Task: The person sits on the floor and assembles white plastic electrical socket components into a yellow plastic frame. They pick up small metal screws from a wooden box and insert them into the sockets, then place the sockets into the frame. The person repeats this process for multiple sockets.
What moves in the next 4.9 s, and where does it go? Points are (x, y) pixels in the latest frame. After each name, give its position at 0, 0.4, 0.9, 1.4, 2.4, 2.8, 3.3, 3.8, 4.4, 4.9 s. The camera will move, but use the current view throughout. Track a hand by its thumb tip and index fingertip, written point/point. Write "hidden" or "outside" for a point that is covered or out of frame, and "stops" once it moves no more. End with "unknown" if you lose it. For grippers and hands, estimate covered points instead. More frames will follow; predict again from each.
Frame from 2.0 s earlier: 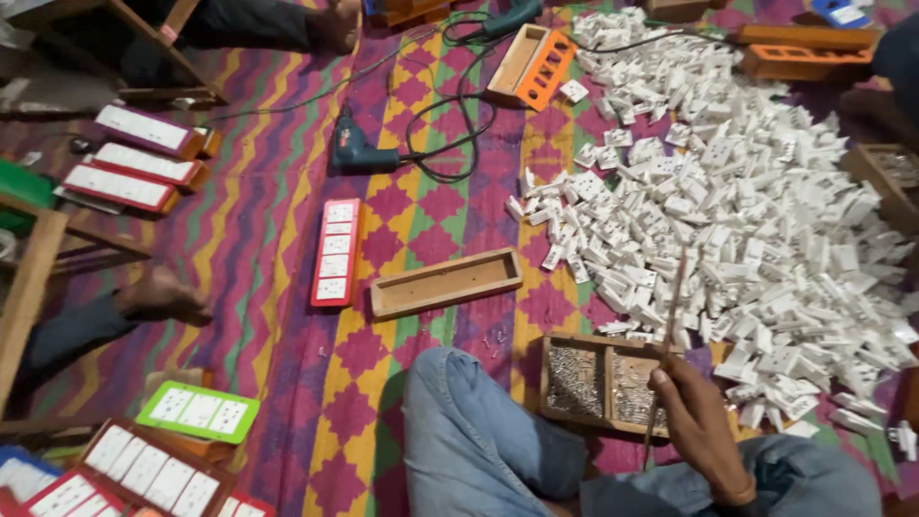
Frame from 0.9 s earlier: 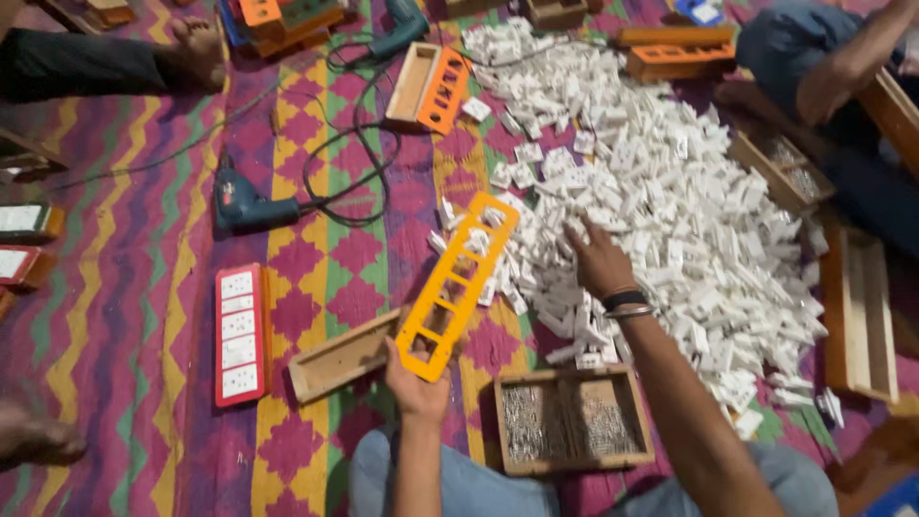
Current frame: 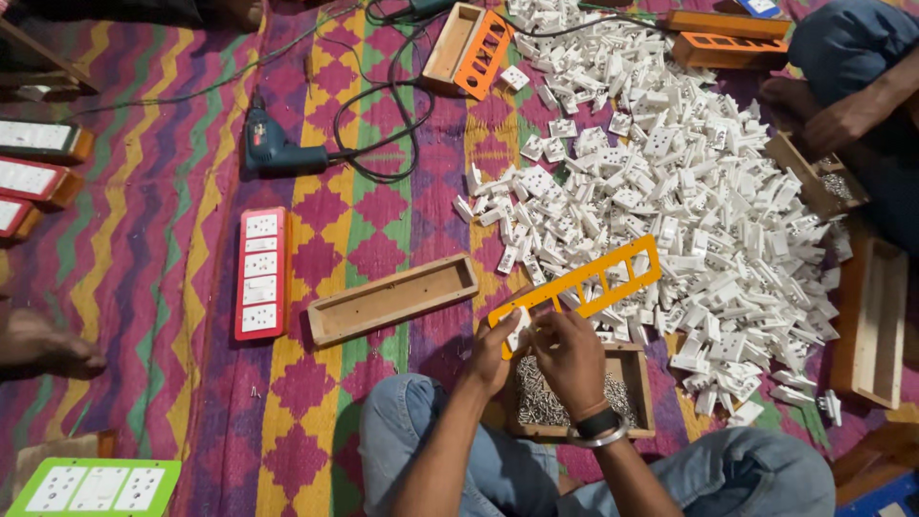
left hand: (510, 310)/(528, 288) (485, 299)/(523, 287) (486, 298)/(526, 286) (493, 296)/(530, 286) (491, 301)/(526, 287) (498, 302)/(535, 290) (499, 303)/(534, 290) (478, 299)/(513, 282) (481, 297)/(517, 279) (512, 310)/(538, 292)
right hand: (534, 331)/(542, 326) (547, 406)/(543, 388) (545, 378)/(542, 367) (536, 349)/(529, 341) (547, 347)/(548, 347) (541, 351)/(533, 349) (540, 347)/(554, 361) (536, 398)/(529, 392) (546, 375)/(553, 366) (540, 325)/(533, 319)

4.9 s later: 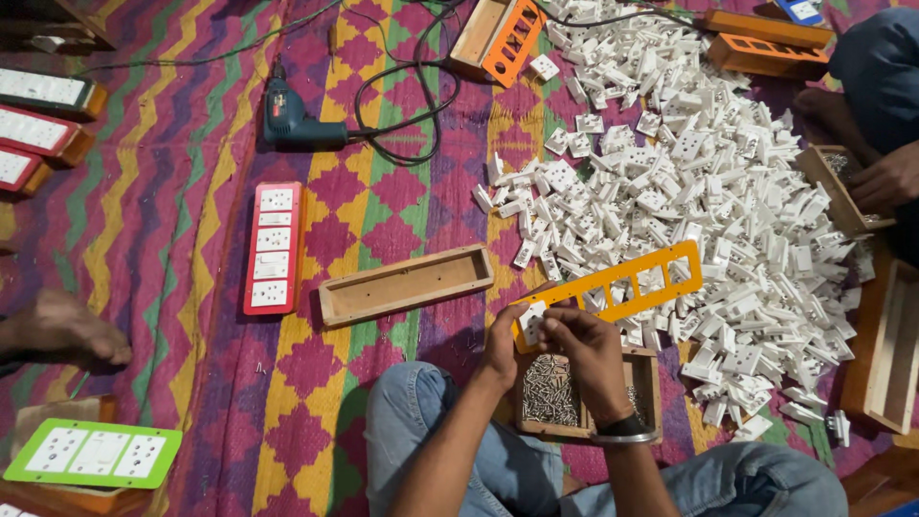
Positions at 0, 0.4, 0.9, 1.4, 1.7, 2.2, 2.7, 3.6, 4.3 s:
yellow plastic frame: (609, 294) (609, 298) (600, 291) (684, 301) (675, 304) (604, 251) (581, 241) (582, 236) (576, 232)
white five-pin socket: (533, 322) (535, 330) (533, 320) (601, 333) (598, 342) (544, 303) (541, 299) (546, 301) (548, 296)
left hand: (524, 304)/(551, 287) (528, 303)/(557, 288) (515, 296)/(548, 282) (587, 376)/(594, 340) (578, 358)/(598, 338) (533, 312)/(534, 297) (532, 312)/(519, 288) (543, 314)/(532, 291) (544, 313)/(525, 288)
right hand: (553, 322)/(546, 315) (541, 318)/(546, 311) (589, 319)/(588, 331) (671, 311)/(664, 310) (667, 304)/(659, 311) (610, 369)/(615, 357) (593, 396)/(586, 392) (570, 310)/(566, 306) (565, 307)/(563, 306)

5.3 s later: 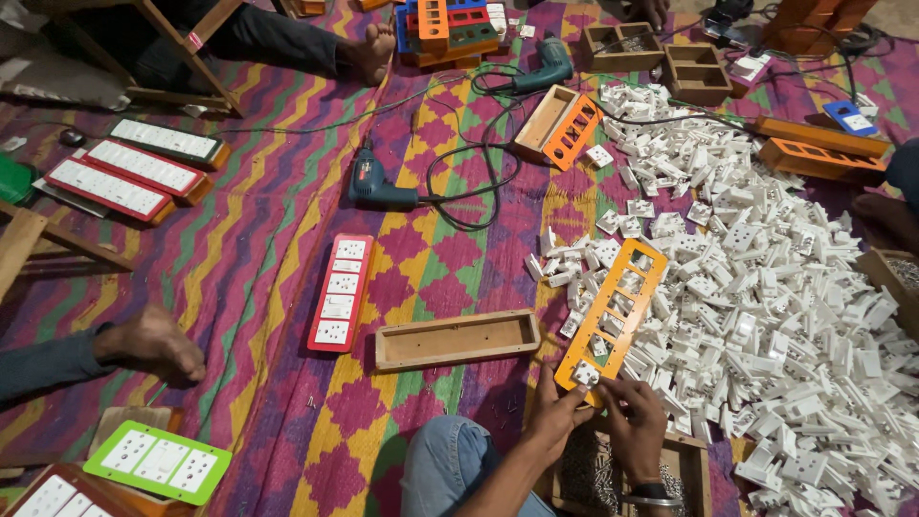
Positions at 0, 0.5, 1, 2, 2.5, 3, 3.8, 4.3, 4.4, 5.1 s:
yellow plastic frame: (612, 319) (615, 320) (601, 321) (594, 322) (596, 320) (603, 321) (659, 333) (657, 339) (657, 340) (648, 340)
white five-pin socket: (586, 375) (585, 377) (580, 377) (575, 374) (575, 367) (582, 367) (603, 393) hidden hidden hidden
left hand: (582, 390)/(556, 357) (584, 392)/(563, 360) (577, 389)/(563, 360) (576, 389)/(560, 365) (576, 382)/(559, 360) (577, 380)/(550, 348) (596, 402)/(589, 374) (597, 408)/(592, 379) stops
right hand: (602, 390)/(604, 380) (601, 392)/(604, 387) (592, 405)/(607, 377) (622, 438)/(620, 433) (621, 466)/(627, 461) unknown

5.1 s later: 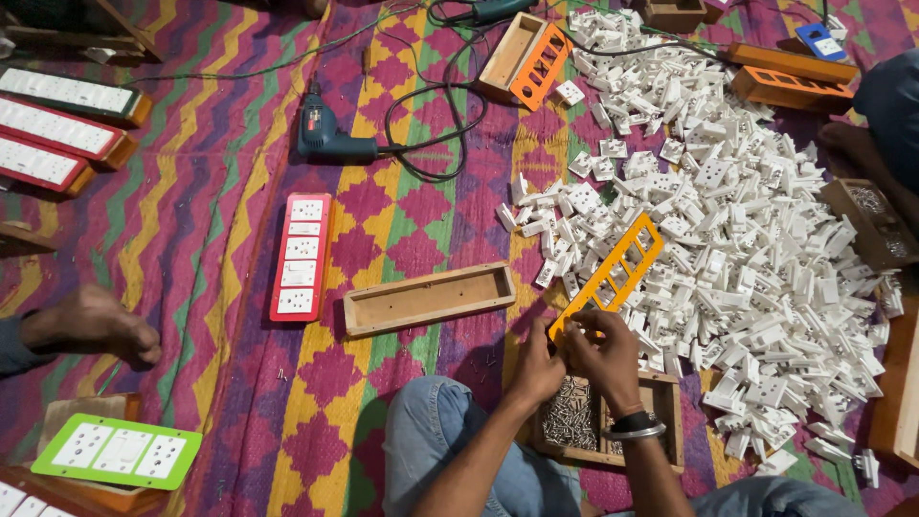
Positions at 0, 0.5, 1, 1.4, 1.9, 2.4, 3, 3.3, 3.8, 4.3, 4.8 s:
yellow plastic frame: (610, 279) (614, 282) (618, 276) (619, 276) (649, 298) (587, 269) (590, 281) (619, 302) (630, 306) (581, 261) (595, 289)
white five-pin socket: hidden hidden hidden hidden (561, 342) (528, 330) (533, 331) (531, 328) (527, 324) (523, 319) (538, 327)
narrow white indicator module: hidden hidden hidden hidden hidden hidden (618, 321) (575, 323) (565, 326) (533, 304) (548, 314)
left hand: (565, 348)/(556, 326) (562, 359)/(558, 327) (567, 357)/(567, 324) (568, 353)/(568, 327) (574, 365)/(548, 299) (554, 337)/(515, 292) (548, 341)/(519, 293) (545, 345)/(542, 296) (558, 342)/(549, 299) (547, 329)/(513, 286) (555, 342)/(528, 290)
right hand: (572, 327)/(577, 320) (581, 317)/(589, 319) (590, 322)/(606, 314) (597, 316)/(608, 311) (616, 326)/(597, 322) (605, 328)/(616, 317) (624, 339)/(622, 322) (591, 340)/(586, 332) (577, 342)/(581, 334) (622, 302)/(640, 288) (644, 321)/(653, 308)

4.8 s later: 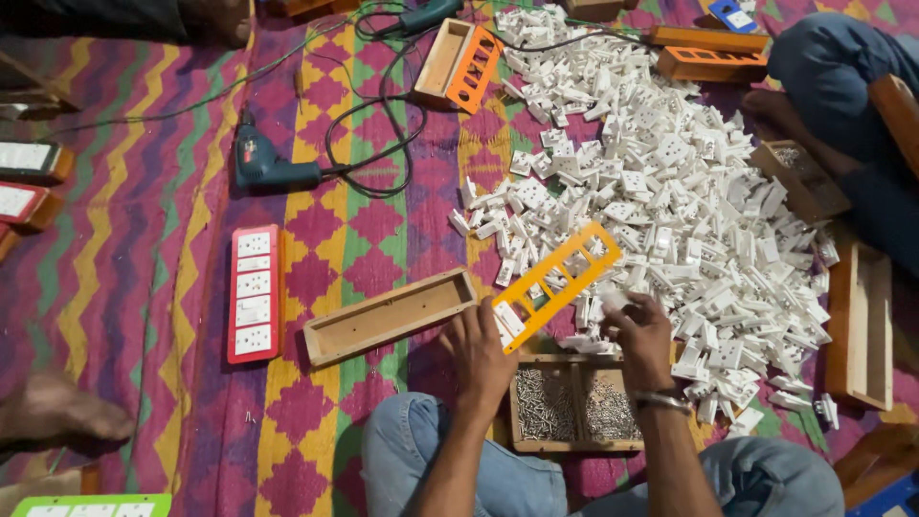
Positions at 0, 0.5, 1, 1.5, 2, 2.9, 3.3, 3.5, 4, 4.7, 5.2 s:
yellow plastic frame: (551, 287) (593, 307) (565, 299) (581, 311) (574, 288) (557, 292) (563, 309) (566, 326) (564, 346) (512, 291) (538, 324)
white five-pin socket: (501, 333) (528, 341) (525, 341) (521, 342) (514, 327) (496, 335) (489, 347) (493, 363) (501, 404) (433, 388) (449, 414)
narrow white indicator module: (510, 319) (537, 332) (534, 333) (532, 333) (525, 318) (505, 325) (501, 338) (505, 353) (512, 390) (448, 366) (464, 394)
white switch module: (613, 300) (556, 327) (556, 328) (555, 329) (537, 308) (516, 318) (513, 331) (518, 344) (524, 377) (462, 348) (480, 375)
left hand: (520, 345)/(487, 298) (521, 359)/(516, 308) (560, 324)/(542, 307) (539, 327)/(520, 298) (532, 340)/(505, 293) (514, 344)/(485, 304) (509, 363)/(481, 316) (515, 379)/(487, 327) (528, 416)/(492, 369) (469, 391)/(423, 348) (479, 420)/(440, 369)
right hand: (603, 311)/(610, 297) (564, 326)/(558, 314) (532, 348)/(531, 323) (558, 345)/(559, 331) (585, 340)/(586, 319) (564, 410)/(573, 401) (563, 390)/(582, 390) (595, 348)/(579, 354) (606, 401)/(605, 405) outside/(547, 512) outside

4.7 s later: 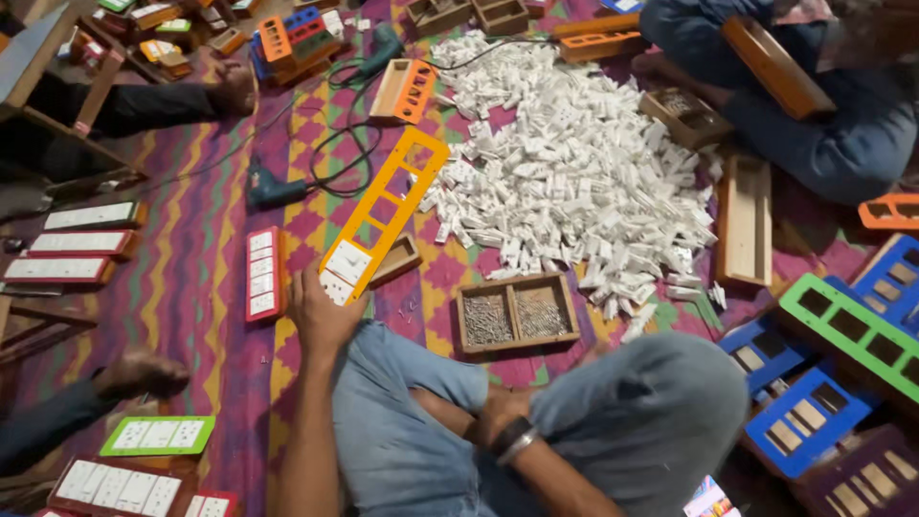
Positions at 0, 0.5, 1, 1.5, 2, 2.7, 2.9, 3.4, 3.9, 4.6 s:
yellow plastic frame: (382, 215) (403, 236) (468, 253) (497, 265) (465, 251) (470, 270) (474, 270) (475, 267) (475, 259) (480, 264)
white five-pin socket: (335, 287) (347, 303) (407, 298) (432, 292) (416, 286) hidden hidden hidden hidden hidden
narrow white indicator module: (343, 271) (356, 289) (417, 289) (441, 285) (422, 280) (431, 292) stops
white switch module: (352, 258) (367, 275) (427, 280) (452, 279) (431, 273) (441, 286) stops
left hand: (364, 290)/(321, 258) (374, 310)/(333, 270) (428, 307)/(404, 271) (449, 307)/(428, 263) (437, 292)/(406, 265) (435, 301)/(419, 269) (437, 303)/(421, 271) (442, 298)/(424, 270) (444, 295)/(422, 269) (448, 302)/(424, 273)
right hand: (462, 423)/(482, 413) (467, 428)/(495, 423) (488, 314)/(503, 313) (521, 278)/(515, 283) (473, 332)/(475, 322) (473, 321)/(471, 321) (471, 303)/(468, 304) (466, 301)/(470, 299) (465, 298)/(475, 307) (464, 300)/(466, 307)

